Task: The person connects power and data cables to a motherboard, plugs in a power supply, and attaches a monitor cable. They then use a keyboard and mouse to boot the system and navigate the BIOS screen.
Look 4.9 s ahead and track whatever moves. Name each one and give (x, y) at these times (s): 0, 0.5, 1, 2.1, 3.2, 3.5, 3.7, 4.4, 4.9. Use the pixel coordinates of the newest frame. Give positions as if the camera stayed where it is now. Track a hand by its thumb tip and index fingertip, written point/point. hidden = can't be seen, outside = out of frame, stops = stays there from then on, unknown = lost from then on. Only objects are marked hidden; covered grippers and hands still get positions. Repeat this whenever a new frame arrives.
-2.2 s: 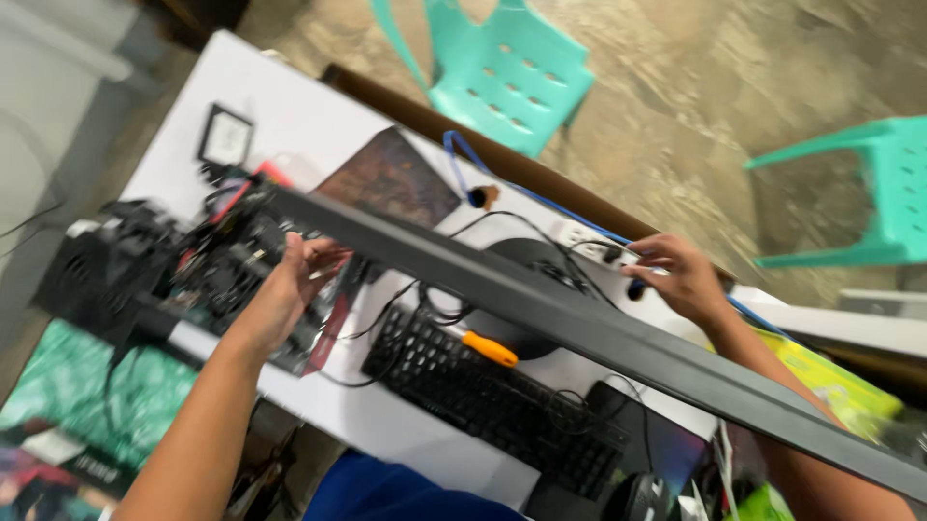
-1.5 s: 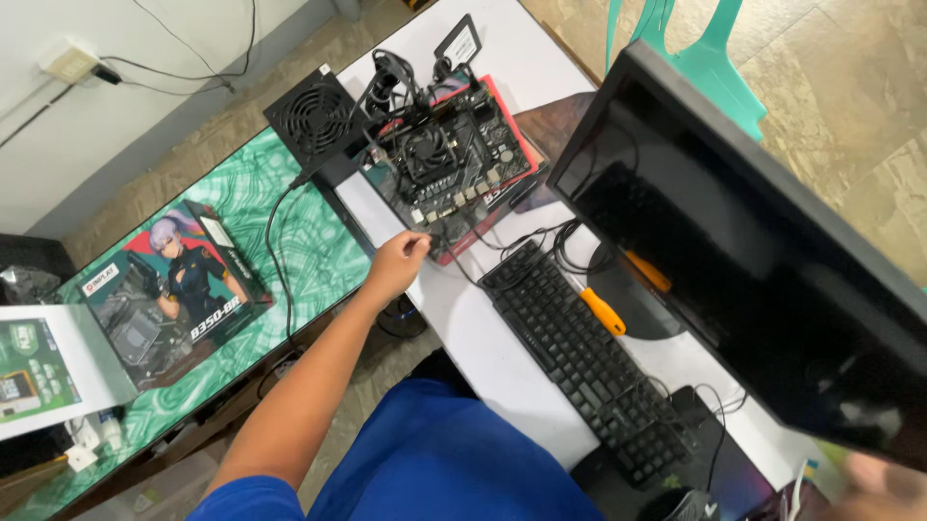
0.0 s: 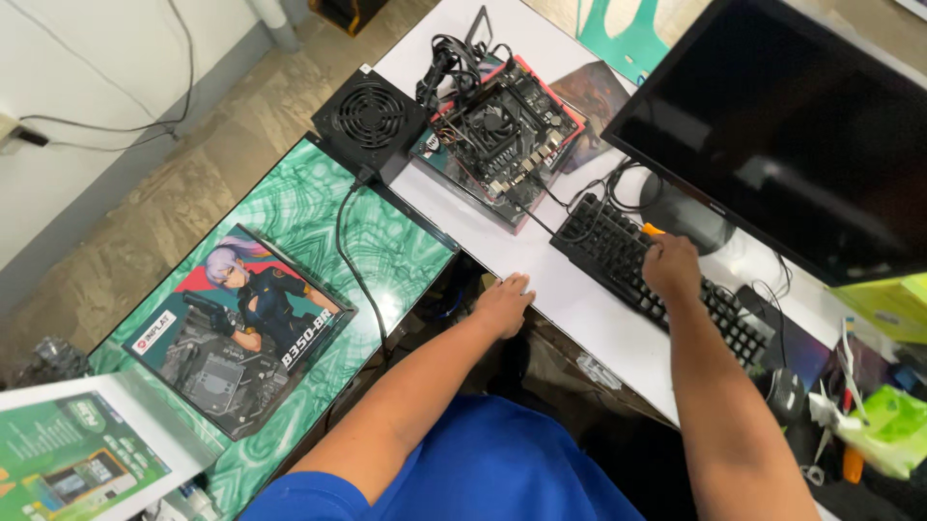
orange-handled screwdriver: (652, 230) (657, 230) (665, 225) (603, 185) (560, 78) (560, 65) (554, 67) (547, 73) (546, 70)
left hand: (521, 320)/(534, 290) (538, 313)/(537, 290) (540, 307)/(535, 292) (375, 270)/(327, 265) (447, 238)/(443, 210) (445, 248)/(444, 209) (445, 247)/(444, 208) (444, 243)/(445, 209) (439, 238)/(445, 209)
right hand: (652, 237)/(652, 226) (658, 228)/(664, 219) (671, 236)/(677, 222) (605, 193)/(614, 181) (549, 77)/(562, 69) (547, 60)/(559, 50) (543, 62)/(552, 53) (535, 69)/(541, 61) (533, 64)/(543, 61)

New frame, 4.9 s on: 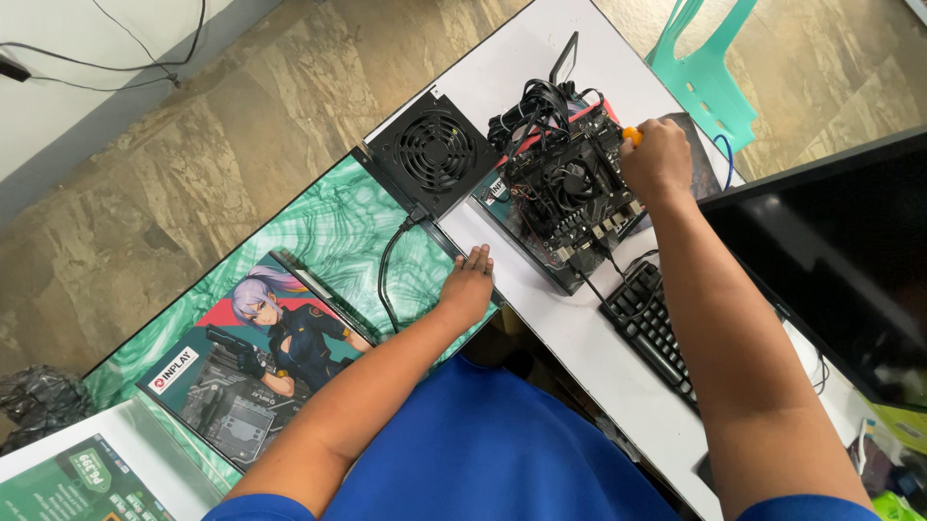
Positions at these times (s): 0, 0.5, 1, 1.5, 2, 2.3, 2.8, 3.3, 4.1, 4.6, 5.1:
orange-handled screwdriver: (630, 135) (632, 131) (670, 167) (635, 355) (688, 454) (726, 500) (759, 480) (737, 367) (751, 350) (733, 351) (736, 359)
left hand: (480, 287)/(489, 255) (478, 286)/(490, 255) (482, 291)/(489, 255) (476, 302)/(481, 255) (472, 305)/(478, 255) (479, 307)/(480, 260) (513, 341)/(495, 310) (589, 408)/(609, 373) (568, 394)/(601, 368) (569, 393)/(602, 368) (590, 411)/(603, 376)
right hand: (626, 137)/(636, 133) (629, 132)/(639, 130) (676, 179)/(678, 172) (632, 362)/(643, 367) (683, 456)/(679, 460) (724, 504)/(732, 512) (760, 492)/(778, 496) (750, 392)/(763, 378) (762, 366)/(778, 358) (754, 363)/(762, 347) (650, 437)/(674, 418)

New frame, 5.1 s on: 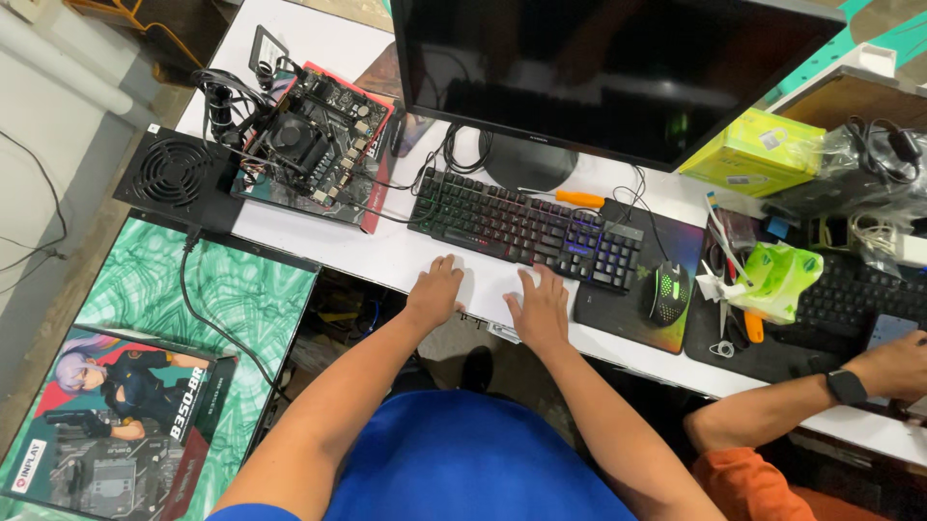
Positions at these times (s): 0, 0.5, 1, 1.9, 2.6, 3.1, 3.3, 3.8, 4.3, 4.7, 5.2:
black backlit keyboard: (524, 230) (524, 230) (524, 230) (524, 230) (524, 230) (519, 232) (517, 231) (521, 235) (522, 234) (518, 240) (511, 248)
black LED gaming mouse: (666, 292) (666, 292) (666, 292) (661, 287) (651, 271) (650, 280) stops
left hand: (461, 311)/(457, 275) (456, 307)/(466, 265) (440, 264)/(399, 220) (440, 256)/(398, 223) (447, 265)/(408, 214) (451, 260)/(402, 206) (450, 257)/(400, 208) (430, 209)/(421, 211) (439, 235)/(409, 202) (438, 247)/(395, 213) (447, 277)/(386, 230)
right hand: (506, 301)/(520, 273) (517, 320)/(538, 288) (574, 289)/(606, 274) (637, 283)/(671, 265) (621, 272)/(659, 250) (587, 268)/(635, 246) (586, 270)/(634, 248) (592, 273)/(633, 255) (594, 273)/(633, 254) (595, 279)/(632, 259) (585, 288)/(633, 271)

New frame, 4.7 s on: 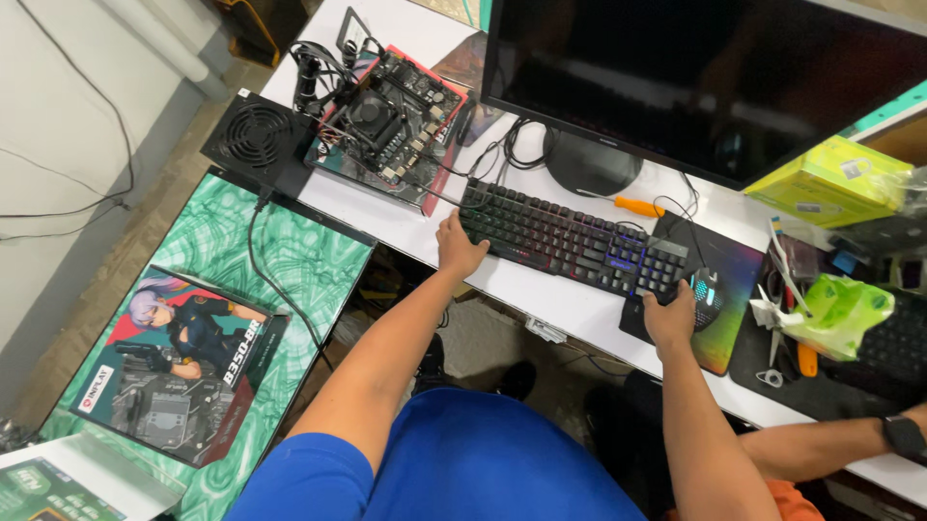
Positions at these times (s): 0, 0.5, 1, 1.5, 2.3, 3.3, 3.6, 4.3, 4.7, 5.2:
left hand: (491, 239)/(453, 200) (496, 269)/(443, 216) (494, 276)/(452, 212) (492, 278)/(450, 212) (487, 281)/(453, 209) (486, 281)/(457, 214) stops
right hand: (645, 291)/(686, 276) (633, 299)/(686, 288) (618, 312)/(685, 293) stops

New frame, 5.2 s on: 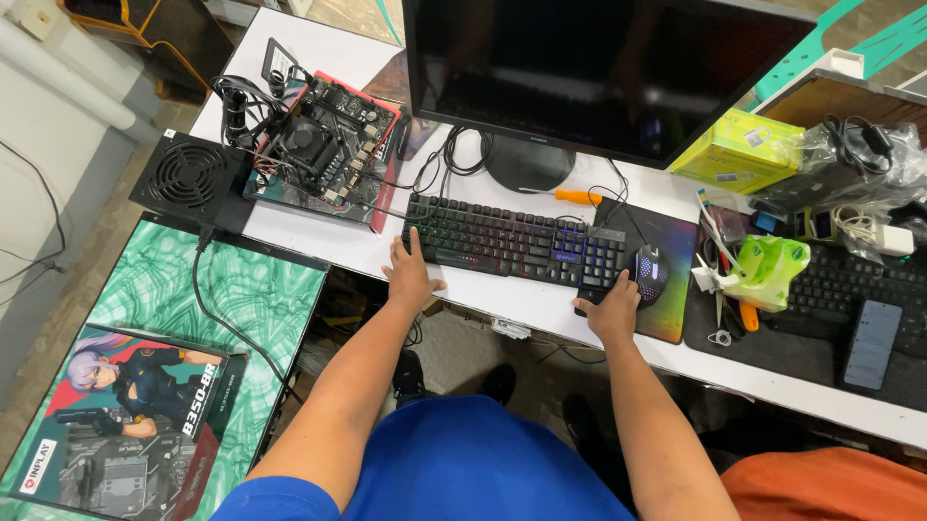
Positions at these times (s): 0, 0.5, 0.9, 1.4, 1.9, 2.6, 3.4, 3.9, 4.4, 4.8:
left hand: (445, 287)/(411, 227) (445, 287)/(414, 225) (445, 288)/(415, 225) (445, 287)/(415, 226) (444, 287)/(421, 228) (443, 283)/(459, 238) stops
right hand: (573, 303)/(629, 272) (572, 302)/(630, 271) (572, 302)/(630, 271) (572, 302)/(630, 271) (573, 303)/(628, 270) (546, 307)/(550, 266) stops

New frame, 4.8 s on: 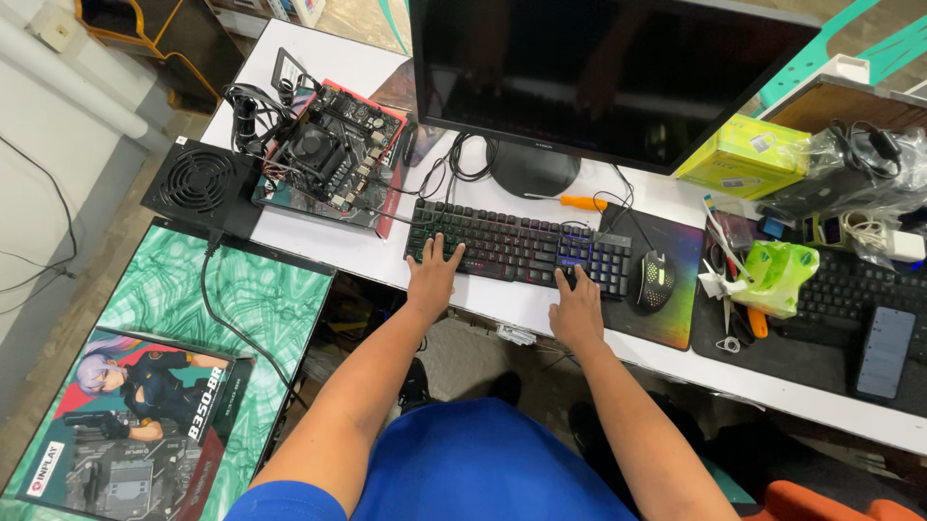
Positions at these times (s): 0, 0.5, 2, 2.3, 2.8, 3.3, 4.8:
right hand: (552, 308)/(560, 269) (554, 308)/(559, 270) (538, 316)/(560, 271) (534, 318)/(557, 273) (534, 319)/(548, 299) stops

